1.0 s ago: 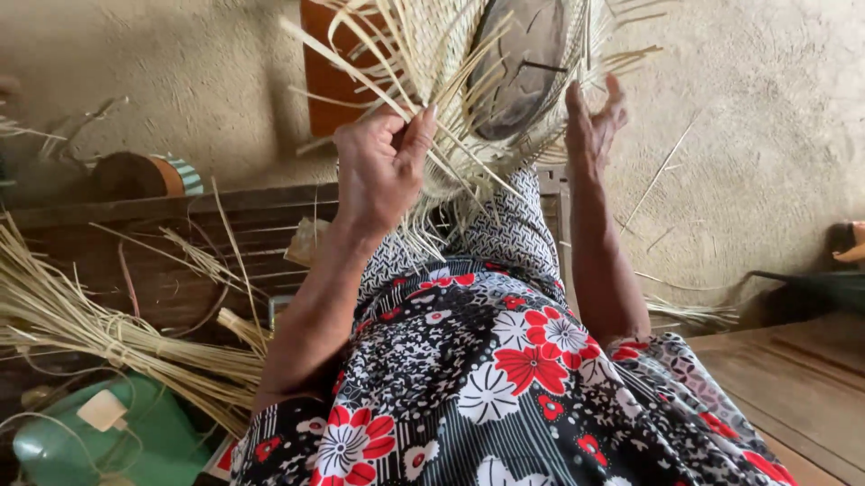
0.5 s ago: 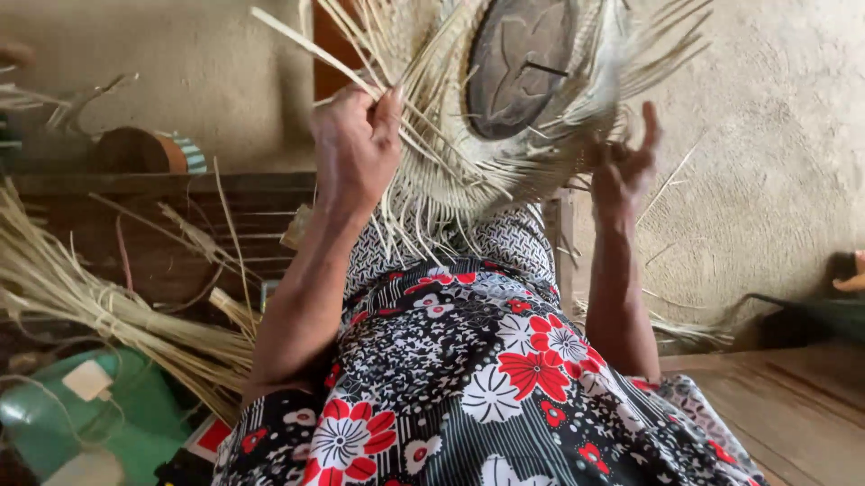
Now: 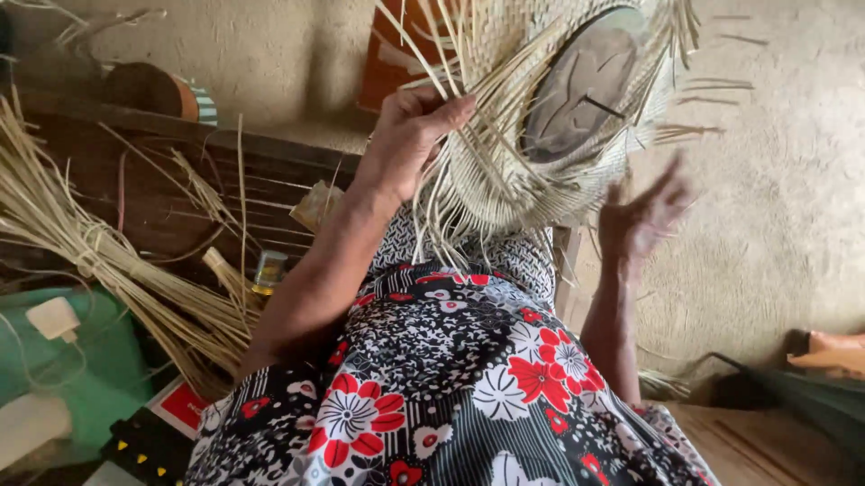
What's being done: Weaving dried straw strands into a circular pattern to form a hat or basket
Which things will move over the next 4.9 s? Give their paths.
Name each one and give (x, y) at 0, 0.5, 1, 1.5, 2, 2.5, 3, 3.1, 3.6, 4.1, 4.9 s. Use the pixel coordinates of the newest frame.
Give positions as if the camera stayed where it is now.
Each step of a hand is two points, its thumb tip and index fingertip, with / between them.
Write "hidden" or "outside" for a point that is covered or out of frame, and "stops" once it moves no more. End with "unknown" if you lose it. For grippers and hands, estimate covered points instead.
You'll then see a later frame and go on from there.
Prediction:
left hand: (463, 111)/(468, 113) (465, 107)/(468, 105) (462, 103)/(433, 141) (465, 126)/(463, 131) (460, 125)/(468, 126) (463, 116)/(475, 110) (464, 111)/(469, 109) (468, 104)/(475, 104) (471, 105)/(481, 87) (469, 101)/(476, 92) (464, 111)/(465, 120)
right hand: (621, 182)/(681, 153) (466, 98)/(461, 96) (424, 149)/(421, 161) (451, 136)/(482, 138) (491, 71)/(505, 90) (460, 98)/(478, 106) (467, 78)/(481, 87) (461, 80)/(493, 98) (482, 69)/(501, 80) (498, 79)/(474, 76) (466, 123)/(493, 136)

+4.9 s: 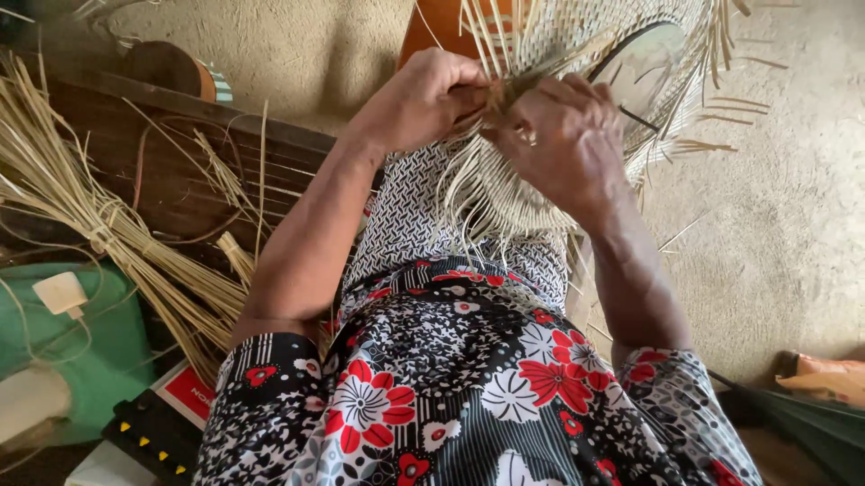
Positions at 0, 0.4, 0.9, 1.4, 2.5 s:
left hand: (493, 102)/(492, 112) (484, 99)/(486, 109) (485, 94)/(498, 93) (497, 93)/(499, 92) (505, 89)/(507, 78)
right hand: (492, 115)/(517, 130) (543, 36)/(564, 70) (501, 77)/(507, 93) (517, 65)/(523, 83) (512, 78)/(499, 73)

